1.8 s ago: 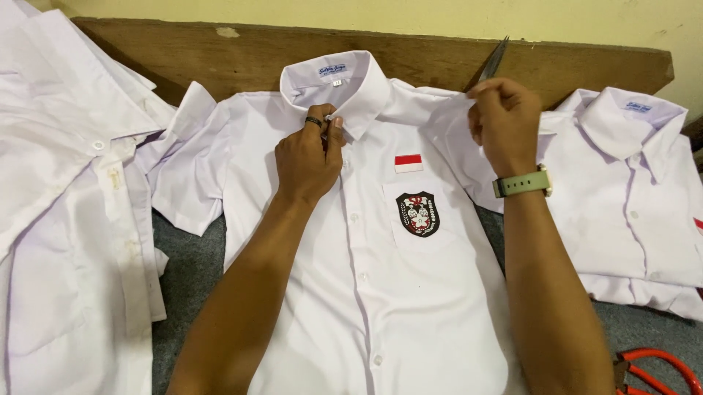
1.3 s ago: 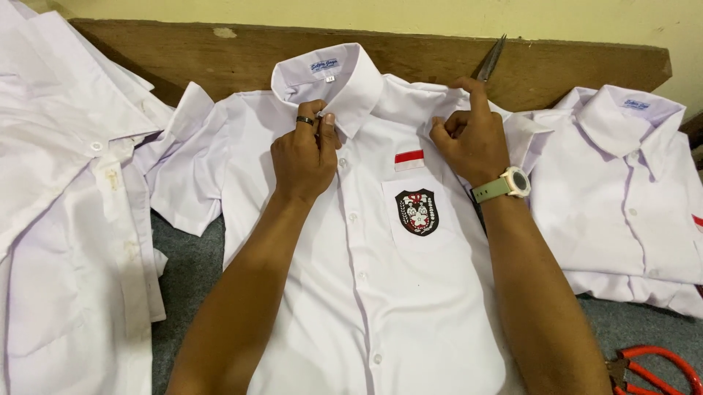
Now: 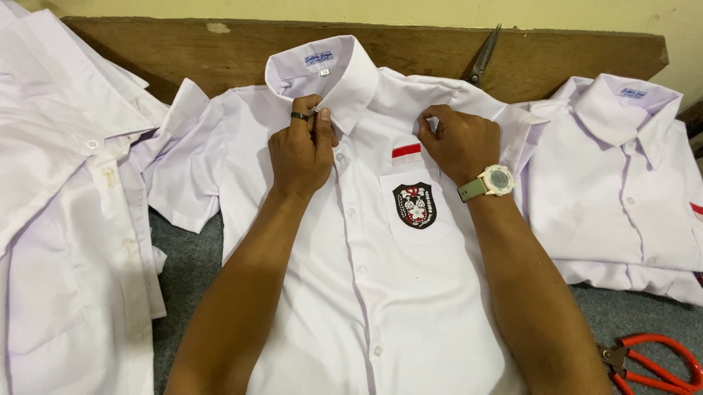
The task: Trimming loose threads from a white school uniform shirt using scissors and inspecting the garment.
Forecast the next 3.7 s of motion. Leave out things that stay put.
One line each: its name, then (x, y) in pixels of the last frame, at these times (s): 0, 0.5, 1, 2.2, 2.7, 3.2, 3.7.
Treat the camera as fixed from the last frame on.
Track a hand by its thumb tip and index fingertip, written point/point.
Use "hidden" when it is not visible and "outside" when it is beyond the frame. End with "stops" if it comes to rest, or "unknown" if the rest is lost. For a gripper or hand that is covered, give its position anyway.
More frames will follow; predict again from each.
left hand: (321, 111)/(323, 105) (322, 112)/(327, 107) (322, 112)/(326, 107) (323, 116)/(321, 104) (324, 114)/(320, 103) (328, 104)/(311, 101) (390, 140)/(398, 39)
right hand: (426, 123)/(430, 115) (426, 123)/(429, 118) (435, 116)/(438, 114) (498, 51)/(485, 57) (530, 127)/(552, 128) (620, 83)/(647, 59) (504, 165)/(539, 123)

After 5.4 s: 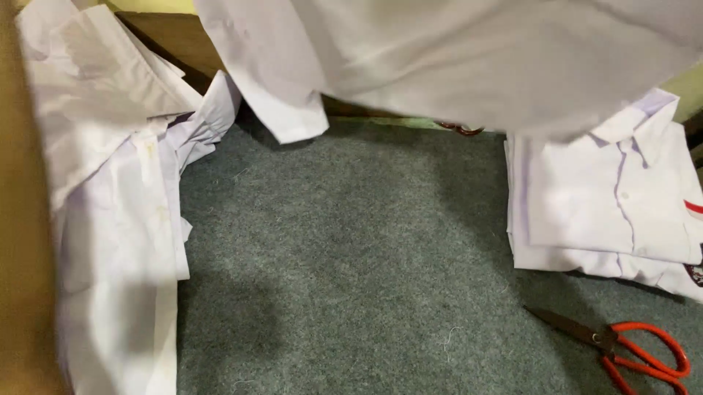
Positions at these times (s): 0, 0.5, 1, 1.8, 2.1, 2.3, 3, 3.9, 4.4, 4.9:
white school uniform shirt: hidden (398, 213) (408, 259) (414, 263) (414, 247) (410, 249) (397, 255) (400, 255) stops

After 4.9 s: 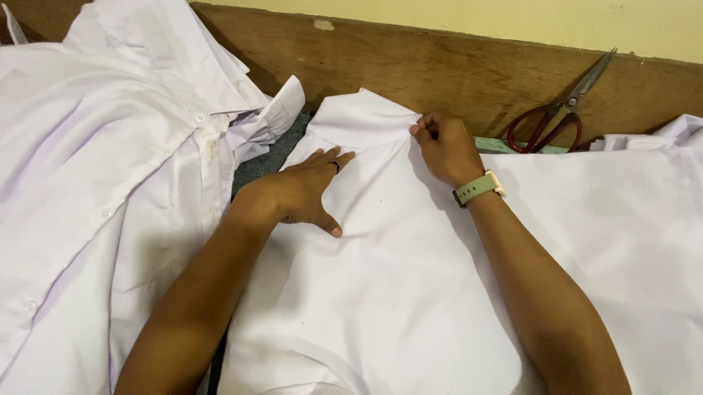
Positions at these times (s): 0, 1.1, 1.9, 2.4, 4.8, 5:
white school uniform shirt: (450, 285) (455, 283) (457, 286) (467, 286) (463, 311) (463, 311)
left hand: (339, 240)/(344, 154) (316, 131)/(292, 134) (321, 136)/(291, 137) (318, 134)/(294, 136) outside/(214, 368) outside/(203, 333)
right hand: (413, 131)/(413, 132) (398, 155)/(396, 153) (390, 162)/(391, 156) outside/(567, 5) (316, 316)/(317, 309) (315, 313)/(325, 310)

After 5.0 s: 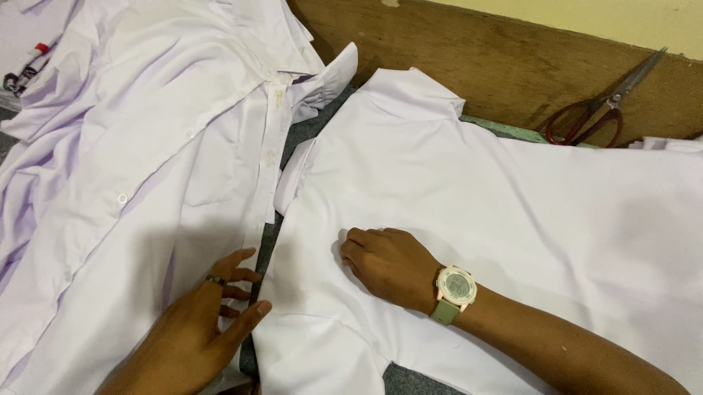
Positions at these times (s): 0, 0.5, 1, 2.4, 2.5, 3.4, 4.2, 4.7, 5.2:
white school uniform shirt: (500, 252) (500, 252) (493, 227) (472, 212) (478, 209) (449, 212) (443, 219) stops
left hand: (265, 306)/(253, 257) (293, 223)/(274, 197) (296, 165)/(275, 145) (305, 133)/(296, 113) (309, 139)/(293, 110) (319, 172)/(295, 87) (307, 134)/(299, 112) (308, 134)/(300, 118) (312, 164)/(299, 109)
right hand: (350, 259)/(359, 260) outside/(550, 17) (335, 96)/(321, 94) (308, 101)/(303, 114) (306, 96)/(300, 118) (321, 98)/(314, 102) (338, 110)/(336, 115) (340, 107)/(335, 114) (349, 108)/(344, 114)

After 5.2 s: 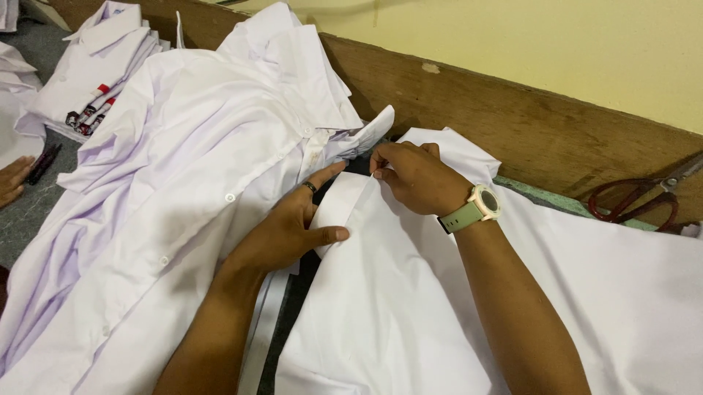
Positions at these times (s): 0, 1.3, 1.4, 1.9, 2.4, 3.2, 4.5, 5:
left hand: (341, 234)/(333, 172) (336, 224)/(332, 182) (338, 229)/(333, 182) (345, 254)/(347, 210) (342, 258)/(341, 243) (336, 242)/(332, 250) (341, 211)/(320, 248) (339, 227)/(322, 254)
right hand: (383, 173)/(376, 177) (386, 173)/(379, 175) (387, 172)/(379, 175) (388, 171)/(384, 172) (385, 172)/(381, 174) (391, 171)/(385, 174) (352, 246)/(362, 257) (353, 245)/(369, 260)

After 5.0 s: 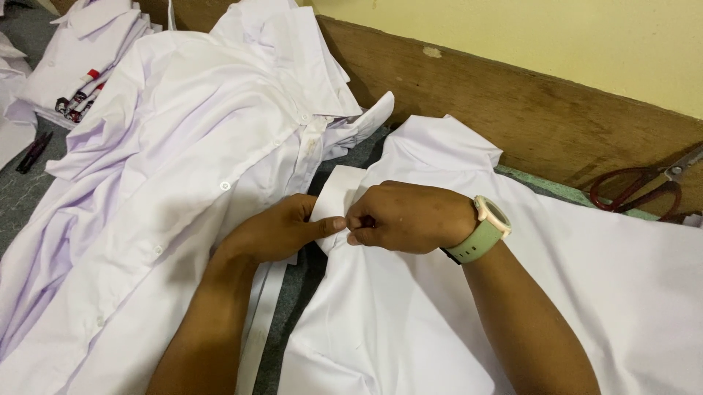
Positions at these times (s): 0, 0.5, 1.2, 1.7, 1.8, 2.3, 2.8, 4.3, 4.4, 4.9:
white school uniform shirt: (472, 307) (472, 307) (474, 307) (472, 302) (472, 302) (472, 303) (462, 303) (500, 289) (500, 288) (484, 296)
left hand: (338, 216)/(321, 243) (340, 221)/(343, 222) (352, 187)/(354, 191) (342, 185)/(342, 190) (342, 183)/(340, 188) (343, 203)/(322, 174) (335, 206)/(315, 175) (339, 203)/(319, 166) stops
right hand: (352, 234)/(369, 249) (363, 215)/(368, 222) (383, 162)/(376, 156) (380, 157)/(375, 153) (383, 159)/(378, 153) (396, 206)/(402, 216) (380, 220)/(391, 225) (385, 217)/(391, 216) (383, 217)/(389, 217) (431, 137)/(431, 139)

